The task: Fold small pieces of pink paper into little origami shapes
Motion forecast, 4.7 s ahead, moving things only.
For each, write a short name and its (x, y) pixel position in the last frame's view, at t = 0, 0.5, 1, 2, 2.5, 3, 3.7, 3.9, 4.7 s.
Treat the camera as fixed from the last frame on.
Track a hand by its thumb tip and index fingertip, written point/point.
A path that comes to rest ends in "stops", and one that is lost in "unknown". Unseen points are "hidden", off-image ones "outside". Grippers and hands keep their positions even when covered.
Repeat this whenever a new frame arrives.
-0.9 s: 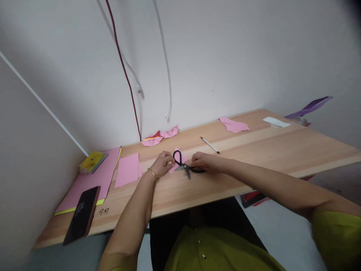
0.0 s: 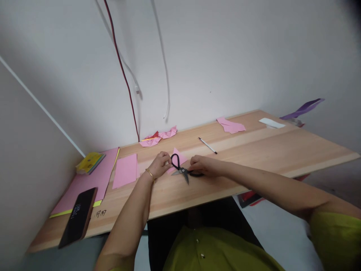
black-handled scissors: (183, 171) (198, 156) (203, 154) (203, 154) (203, 154) (203, 154) (208, 144) (217, 137) (217, 137)
pink paper triangle: (176, 160) (175, 158) (178, 155) (177, 143) (163, 147) (169, 151) (174, 146) (175, 145) (186, 151)
pink paper strip: hidden hidden (180, 145) (203, 119) (220, 122) (215, 124) stops
white pen with black tip: (208, 145) (208, 145) (208, 145) (208, 145) (208, 145) (215, 129) (231, 130) stops
left hand: (172, 166)/(172, 165) (170, 163)/(169, 164) (174, 158)/(174, 157) (177, 144)/(178, 147) (157, 140)/(156, 140) (164, 144)/(160, 146) (166, 144)/(163, 145) (167, 145)/(164, 146) (173, 145)/(173, 147)
right hand: (193, 172)/(189, 175) (208, 160)/(203, 159) (182, 148)/(184, 150) (209, 119)/(209, 122) (229, 122)/(231, 120) (220, 135)/(218, 134) (206, 150)/(201, 142) (201, 139)/(199, 136) (188, 143)/(187, 144)

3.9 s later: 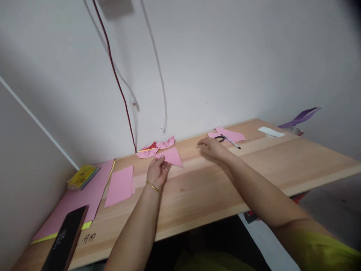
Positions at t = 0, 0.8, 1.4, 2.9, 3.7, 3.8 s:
pink paper triangle: (173, 157) (185, 164) (192, 176) (175, 160) (180, 154) (180, 154)
left hand: (165, 157)/(161, 158) (171, 157)/(170, 159) (182, 162)/(181, 164) (181, 164)/(182, 163) (180, 164)/(180, 170) (181, 165)/(181, 168)
right hand: (200, 150)/(198, 147) (186, 155)/(185, 156) (184, 163)/(183, 164) (184, 156)/(185, 159) (188, 150)/(192, 155) (188, 150)/(191, 156)

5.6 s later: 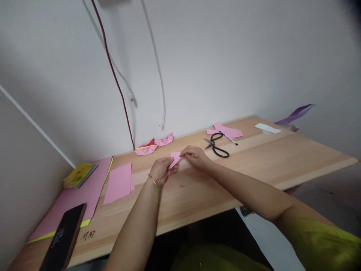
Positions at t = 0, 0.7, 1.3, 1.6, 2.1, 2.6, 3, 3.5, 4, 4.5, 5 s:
pink paper triangle: (175, 158) (181, 156) (181, 156) (181, 156) (184, 159) (185, 159) (184, 158) (185, 158) (183, 159) stops
right hand: (186, 154)/(180, 157) (184, 152)/(182, 154) (184, 152)/(184, 154) (184, 153)/(184, 154) (183, 155)/(183, 156) (183, 155)/(183, 155) (183, 155)/(183, 155) (183, 156)/(182, 156) (185, 154)/(185, 155) (185, 155)/(189, 155) (185, 155)/(182, 153)

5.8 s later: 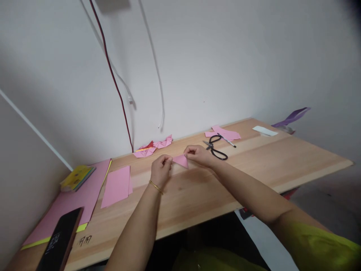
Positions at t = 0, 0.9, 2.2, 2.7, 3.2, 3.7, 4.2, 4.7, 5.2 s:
pink paper triangle: (181, 161) (182, 169) (181, 166) (176, 161) (174, 162) (183, 162) (178, 157) (177, 156) (175, 157)
left hand: (171, 159)/(172, 163) (177, 164)/(178, 166) (176, 161)/(178, 164) (167, 157)/(168, 161) (169, 157)/(169, 160) (181, 163)/(180, 168) (177, 162)/(176, 167) (178, 161)/(178, 163) (179, 161)/(179, 161)
right hand: (186, 156)/(186, 157) (180, 164)/(181, 165) (181, 162)/(180, 163) (188, 159)/(187, 160) (179, 157)/(180, 159) (181, 156)/(183, 159) (180, 162)/(186, 164) (180, 161)/(181, 160) (180, 159)/(181, 160)

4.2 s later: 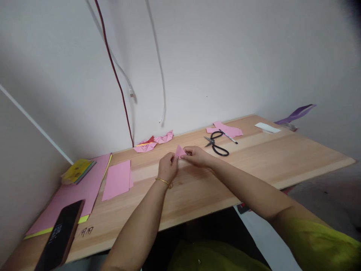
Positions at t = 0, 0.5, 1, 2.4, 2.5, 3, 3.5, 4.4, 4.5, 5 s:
pink paper triangle: (180, 152) (178, 152) (176, 152) (179, 155) (179, 157) (181, 159) (177, 155) stops
left hand: (178, 158)/(178, 162) (179, 156)/(179, 158) (181, 157)/(180, 156) (171, 153)/(171, 158) (173, 154)/(173, 157) (177, 156)/(177, 160) (167, 153)/(166, 158) (164, 152)/(167, 148) (171, 153)/(172, 148) (172, 158)/(175, 159)
right hand: (182, 157)/(187, 159) (182, 156)/(182, 155) (182, 154)/(182, 155) (186, 150)/(184, 150) (185, 152)/(181, 148) (186, 158)/(185, 159) (195, 150)/(194, 151) (186, 148)/(186, 151) (184, 151)/(183, 153) (184, 151)/(183, 153)

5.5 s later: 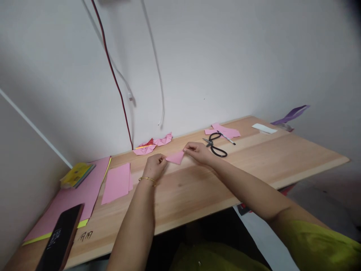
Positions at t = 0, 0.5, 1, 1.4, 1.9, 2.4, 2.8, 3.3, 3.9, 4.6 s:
left hand: (166, 160)/(168, 162) (166, 157)/(164, 151) (172, 157)/(173, 162) (170, 155)/(170, 161) (175, 157)/(172, 161) (178, 160)/(176, 161) (178, 158)/(175, 162) (174, 155)/(170, 159) (167, 152)/(165, 157) (176, 157)/(172, 163)
right hand: (185, 150)/(185, 153) (187, 148)/(189, 151) (182, 154)/(179, 149) (183, 154)/(187, 158) (187, 144)/(188, 150) (180, 152)/(181, 159) (184, 147)/(185, 155) (179, 156)/(181, 160) (179, 162)/(174, 161) (180, 155)/(182, 157)

